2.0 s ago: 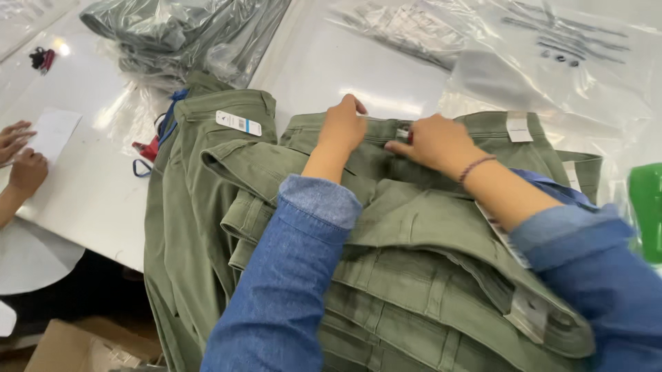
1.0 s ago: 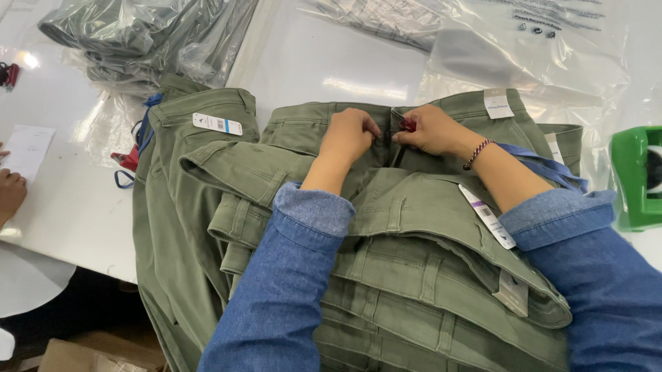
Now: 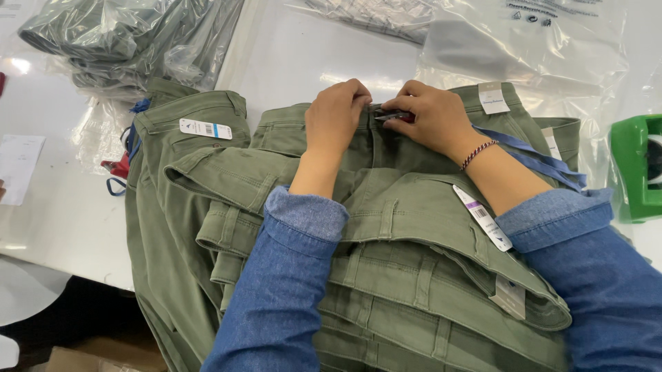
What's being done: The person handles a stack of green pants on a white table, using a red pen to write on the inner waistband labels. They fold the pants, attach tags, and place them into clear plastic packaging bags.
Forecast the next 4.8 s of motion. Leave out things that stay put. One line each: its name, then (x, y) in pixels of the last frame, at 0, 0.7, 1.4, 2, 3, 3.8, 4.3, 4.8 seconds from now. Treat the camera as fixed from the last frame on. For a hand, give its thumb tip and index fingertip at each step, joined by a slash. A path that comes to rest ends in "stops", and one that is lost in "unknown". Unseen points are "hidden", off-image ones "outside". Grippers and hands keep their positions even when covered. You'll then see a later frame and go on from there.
red thread snips with blue lanyard: (395, 115) (399, 113) (395, 104) (425, 115) (606, 149) outside stops
green pants 3: hidden hidden hidden hidden (388, 371) (388, 371) (396, 352) hidden
green pants 4: hidden hidden hidden (391, 362) (391, 362) (391, 362) (399, 339) hidden
green pants 5: (393, 325) (393, 325) (393, 325) (393, 325) (393, 325) (393, 325) (401, 284) hidden
green pants 6: (393, 277) (393, 277) (393, 277) (393, 277) (393, 277) (393, 277) (386, 239) hidden
green pants 7: (388, 209) (388, 209) (388, 209) (388, 209) (388, 209) (388, 209) (384, 183) hidden
left hand: (368, 105)/(367, 104) (353, 113)/(358, 98) (362, 105)/(357, 96) (362, 118)/(366, 108) (345, 90)/(348, 86) (241, 349)/(238, 366) outside (392, 310)/(396, 266)
right hand: (388, 127)/(387, 114) (387, 125)/(387, 113) (389, 110)/(391, 105) (410, 126)/(412, 112) (577, 157)/(585, 143) outside (654, 276)/(622, 221) outside

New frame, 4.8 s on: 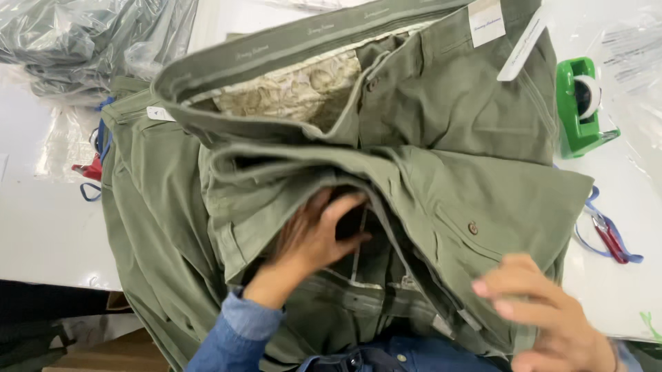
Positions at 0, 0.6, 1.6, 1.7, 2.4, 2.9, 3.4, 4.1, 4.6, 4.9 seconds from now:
green pants 1: (362, 310) (370, 233) (385, 173) (384, 177) (390, 180) (385, 169) (389, 233) stops
green pants 2: (376, 336) (376, 336) (376, 336) (376, 336) (376, 336) (376, 336) (376, 336) (407, 117) (415, 122) (402, 125)
left hand: (366, 242)/(364, 200) (286, 120)/(301, 92) (379, 71)/(391, 27) (380, 81)/(391, 38) (367, 50)/(381, 9) (245, 54)/(183, 17) (311, 85)/(323, 72) (419, 40)/outside (399, 26)/(410, 1) (387, 21)/outside
right hand: (521, 367)/(500, 315) (411, 148)/(442, 124) (402, 67)/(399, 64) (402, 91)/(389, 89) (392, 91)/(403, 94) (483, 30)/outside (522, 21)/(502, 22) (448, 48)/(434, 58) (421, 45)/(434, 49) (412, 107)/(422, 107)

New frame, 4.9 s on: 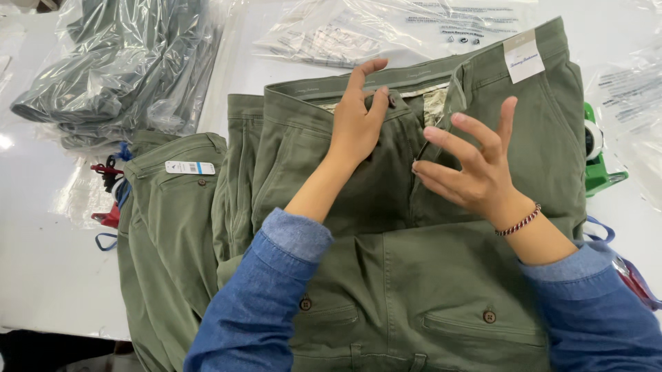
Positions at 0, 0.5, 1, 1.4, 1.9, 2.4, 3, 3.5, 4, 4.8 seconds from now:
green pants 2: (403, 186) (438, 223) (405, 286) (405, 286) (405, 286) (405, 286) (405, 286) hidden hidden hidden
green pants 3: hidden (364, 165) (376, 186) (382, 186) (376, 185) (381, 188) (378, 181) (414, 283) (395, 280) (395, 280)
green pants 4: hidden hidden hidden hidden hidden hidden hidden (378, 172) (379, 181) (383, 186)
left hand: (384, 94)/(387, 70) (329, 331)/(364, 306) (340, 127)/(353, 99) (372, 136)/(387, 104) (355, 117)/(362, 88) (363, 114)/(365, 76) (281, 101)/(259, 69) (225, 210)/(275, 232) (367, 124)/(381, 93) (373, 137)/(378, 99)
right hand: (412, 170)/(421, 171) (573, 80)/(577, 59) (365, 137)/(361, 111) (389, 125)/(387, 122) (397, 131)/(370, 121) (392, 137)/(407, 152) (451, 120)/(464, 77) (596, 75)/(590, 59) (388, 135)/(386, 116) (391, 147)/(384, 146)

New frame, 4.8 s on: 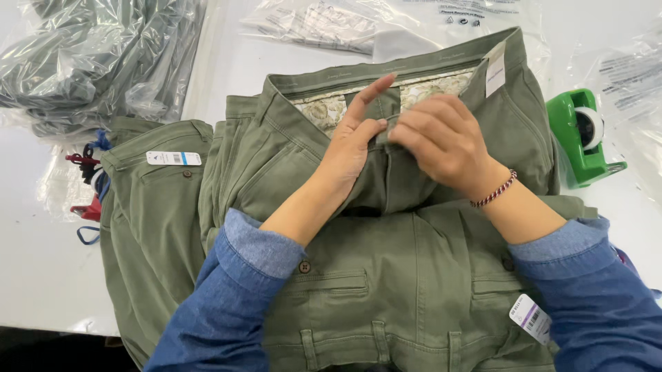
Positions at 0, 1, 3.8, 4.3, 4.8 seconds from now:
green pants 4: (388, 181) (373, 171) outside outside hidden
left hand: (376, 126)/(382, 84) (313, 81)/(302, 52) outside outside (321, 190)/(309, 152)
right hand: (397, 139)/(389, 137) (415, 145)/(414, 103) outside outside outside

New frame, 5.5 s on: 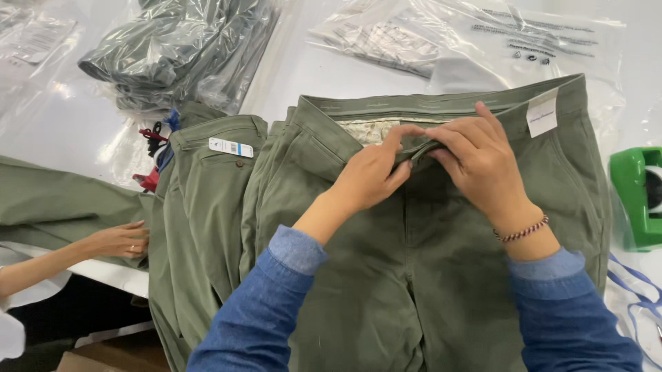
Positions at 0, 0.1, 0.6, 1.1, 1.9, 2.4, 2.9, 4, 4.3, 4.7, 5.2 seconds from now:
green pants 5: (414, 238) (410, 237) (412, 239) (413, 236) (416, 300) (416, 300) (416, 300) (416, 300) hidden hidden hidden
green pants 6: hidden hidden hidden hidden (407, 176) (409, 200) (409, 208) (413, 183) (415, 293) stops
green pants 7: hidden hidden hidden hidden hidden hidden hidden hidden (405, 182) (405, 193) (405, 197)
left hand: (410, 174)/(420, 138) (410, 178)/(422, 140) (405, 151)/(416, 122) (412, 133)/(422, 93) (250, 185)/(312, 199) (394, 135)/(407, 117) (404, 136)/(410, 106) (296, 165)/(291, 150) (307, 156)/(339, 166) (387, 133)/(398, 117) (408, 138)/(425, 115)
right hand: (431, 156)/(432, 138) (435, 165)/(430, 156) (470, 191)/(460, 183) (437, 165)/(436, 164) outside (415, 140)/(419, 122) (439, 175)/(431, 171) (551, 122)/(571, 108) (622, 114)/(605, 107) (402, 138)/(408, 122) (428, 141)/(419, 141)

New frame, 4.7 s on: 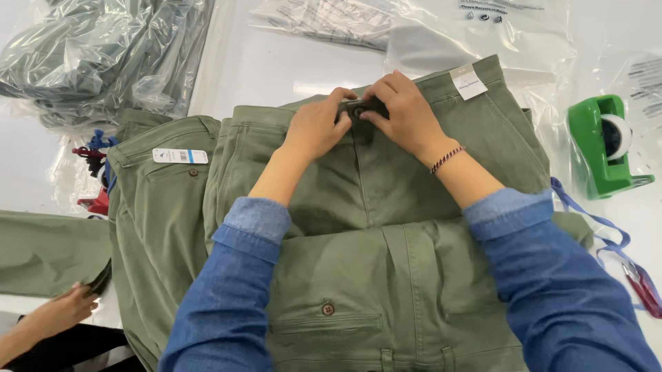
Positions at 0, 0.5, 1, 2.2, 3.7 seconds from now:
green pants 7: (372, 181) (371, 187) (366, 192) (388, 288) (388, 288)
left hand: (346, 120)/(354, 101) (366, 124)/(381, 97) (350, 114)/(359, 85) (155, 292)/(238, 264) (320, 125)/(327, 95)
right hand: (362, 123)/(365, 105) (386, 125)/(377, 126) (373, 144)/(370, 131) (571, 62)/(570, 65) (355, 147)/(358, 142)

